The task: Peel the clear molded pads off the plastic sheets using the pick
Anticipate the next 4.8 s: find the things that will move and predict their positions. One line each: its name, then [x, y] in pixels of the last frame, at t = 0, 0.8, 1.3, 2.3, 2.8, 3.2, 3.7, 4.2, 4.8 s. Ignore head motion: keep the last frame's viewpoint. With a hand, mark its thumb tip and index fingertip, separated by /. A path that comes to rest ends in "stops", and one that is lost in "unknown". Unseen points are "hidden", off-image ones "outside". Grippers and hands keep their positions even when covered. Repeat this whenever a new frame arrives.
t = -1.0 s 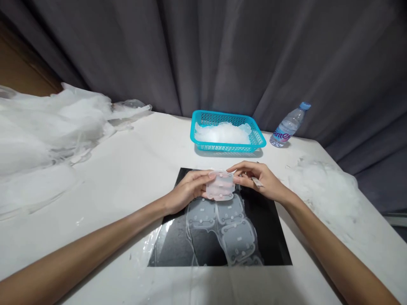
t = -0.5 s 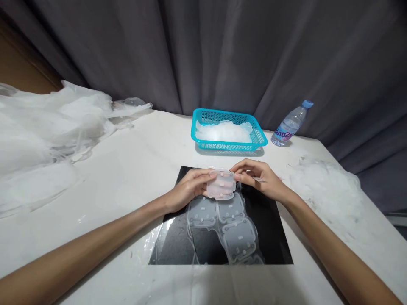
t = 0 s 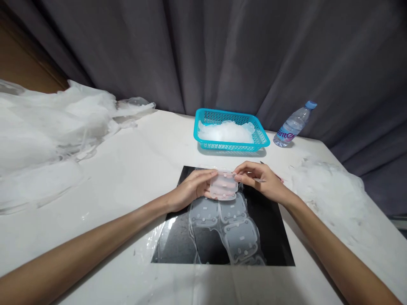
white flat pick: [258, 180] [257, 178] [259, 127] [227, 203] [229, 205] [225, 209] [244, 157] [235, 191] [210, 180]
clear molded pad: hidden hidden hidden [208, 185] [208, 185] [208, 185] [223, 160] [199, 191] [206, 201]
left hand: [221, 171]/[233, 177] [209, 156]/[233, 179] [219, 180]/[222, 178] [206, 210]/[209, 190] [207, 210]/[208, 189] [208, 207]/[209, 187] [207, 207]/[207, 168] [208, 178]/[209, 192] [204, 198]/[207, 202]
right hand: [235, 178]/[234, 177] [237, 174]/[237, 176] [249, 112]/[248, 125] [210, 201]/[211, 203] [213, 201]/[212, 203] [211, 203]/[208, 203] [231, 148]/[228, 153] [209, 201]/[197, 199] [205, 180]/[208, 186]

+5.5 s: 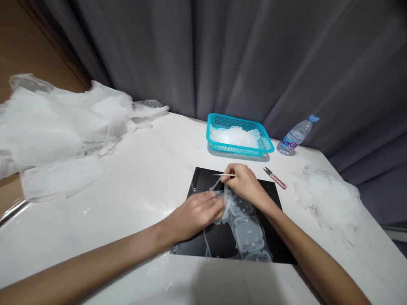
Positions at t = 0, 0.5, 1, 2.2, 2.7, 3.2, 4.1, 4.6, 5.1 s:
white flat pick: [224, 175] [247, 201] [254, 201] [255, 197] [242, 183] [249, 187] stops
pink thread snips: [275, 178] [275, 178] [275, 178] [275, 178] [275, 178] [274, 176] [242, 198] [239, 198] [241, 195]
clear molded pad: [221, 208] [222, 201] [222, 206] [219, 195] [219, 192] [219, 195] [215, 207] [215, 209] [215, 194]
left hand: [224, 206]/[221, 212] [222, 200]/[226, 201] [224, 199]/[224, 205] [221, 180]/[216, 187] [225, 187]/[220, 185] [227, 191]/[225, 192] [228, 202]/[224, 204] [228, 205]/[226, 206] [227, 196]/[224, 197]
right hand: [224, 178]/[224, 181] [232, 188]/[229, 185] [232, 195]/[232, 198] [237, 187]/[237, 192] [246, 187]/[248, 190] [269, 176]/[271, 173] [233, 201]/[230, 197] [229, 199]/[233, 207] [233, 198]/[234, 205]

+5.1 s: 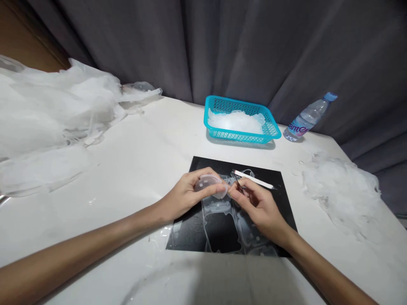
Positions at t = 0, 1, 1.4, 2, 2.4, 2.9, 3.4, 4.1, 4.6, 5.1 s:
pink thread snips: [242, 188] [238, 193] [238, 193] [239, 195] [238, 194] [269, 167] [274, 166] stops
clear molded pad: [212, 186] [212, 192] [212, 194] [212, 195] [212, 195] [212, 193] [212, 191] [212, 193] [213, 195] [209, 188]
left hand: [225, 188]/[222, 190] [217, 195]/[225, 195] [217, 196]/[226, 196] [217, 197]/[226, 195] [217, 198]/[226, 195] [218, 197]/[225, 194] [220, 198]/[226, 187] [220, 200]/[228, 189] [220, 201]/[230, 192] [223, 181]/[218, 179]
right hand: [233, 191]/[234, 198] [243, 197]/[231, 186] [242, 197]/[229, 189] [241, 199]/[228, 189] [240, 198]/[228, 194] [268, 168]/[258, 168] [272, 164]/[269, 158] stops

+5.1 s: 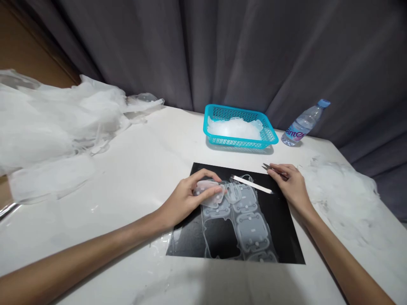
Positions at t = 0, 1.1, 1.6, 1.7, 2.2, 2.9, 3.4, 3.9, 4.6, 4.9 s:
white flat pick: [252, 185] [258, 176] [264, 182] [259, 184] [257, 189] [274, 186] [305, 198] [293, 202] [294, 203] [289, 205]
clear molded pad: [209, 193] [209, 181] [210, 182] [209, 187] [223, 120] hidden hidden hidden hidden hidden
left hand: [222, 187]/[218, 184] [189, 152]/[216, 165] [207, 167]/[212, 162] [214, 175]/[215, 162] [227, 109]/[222, 106] [235, 199]/[227, 168] [209, 165]/[205, 158] [255, 208]/[254, 198] [252, 203]/[251, 184] [255, 207]/[252, 191]
right hand: [270, 168]/[269, 166] [263, 178]/[259, 176] [276, 190]/[266, 186] [264, 188]/[260, 184] [253, 185]/[250, 179] [274, 173]/[264, 175] [280, 181]/[263, 187] [268, 192]/[266, 194] [266, 196]/[263, 198] [266, 200]/[263, 202]

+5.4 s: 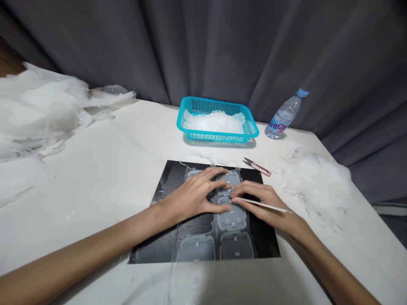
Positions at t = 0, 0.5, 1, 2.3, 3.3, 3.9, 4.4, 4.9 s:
white flat pick: [262, 205] [271, 206] [260, 210] [282, 208] [238, 171] [241, 212] [239, 213] [244, 213]
clear molded pad: [228, 183] [228, 183] [228, 183] [219, 197] [221, 193] [216, 176] stops
left hand: [230, 210]/[229, 188] [229, 210]/[230, 186] [230, 209]/[229, 185] [232, 183]/[228, 185] [217, 195]/[214, 199] [215, 167]/[211, 169] [204, 152]/[215, 164] [196, 145]/[213, 164]
right hand: [236, 200]/[234, 203] [243, 200]/[239, 203] [239, 203]/[233, 204] [241, 203]/[222, 197] [243, 167]/[239, 169] [232, 191]/[229, 186] [225, 202]/[228, 188] [230, 204]/[228, 189]

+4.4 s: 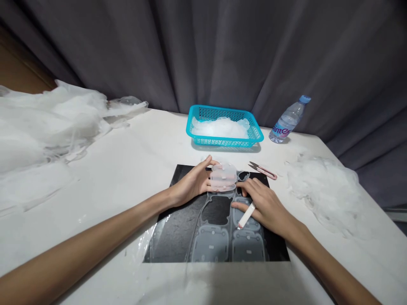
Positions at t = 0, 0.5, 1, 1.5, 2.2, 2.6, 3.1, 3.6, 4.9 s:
white flat pick: [247, 215] [252, 214] [252, 211] [259, 208] [257, 205] [258, 199] [253, 193] [250, 195] [252, 201]
clear molded pad: [223, 177] [224, 176] [223, 178] [226, 187] [227, 193] [227, 192] [226, 190] [223, 188] hidden
left hand: [213, 155]/[223, 167] [206, 149]/[221, 166] [204, 150]/[222, 166] [209, 155]/[231, 174] [211, 154]/[234, 181] [210, 153]/[235, 178] [207, 151]/[232, 176] [223, 175]/[231, 178] [211, 220]/[222, 202]
right hand: [233, 204]/[235, 190] [238, 206]/[236, 191] [237, 193]/[237, 187] [251, 183]/[244, 189] [250, 182]/[245, 189] [252, 179]/[248, 188] [249, 178]/[255, 188] [246, 180]/[252, 188] [229, 194]/[228, 193]

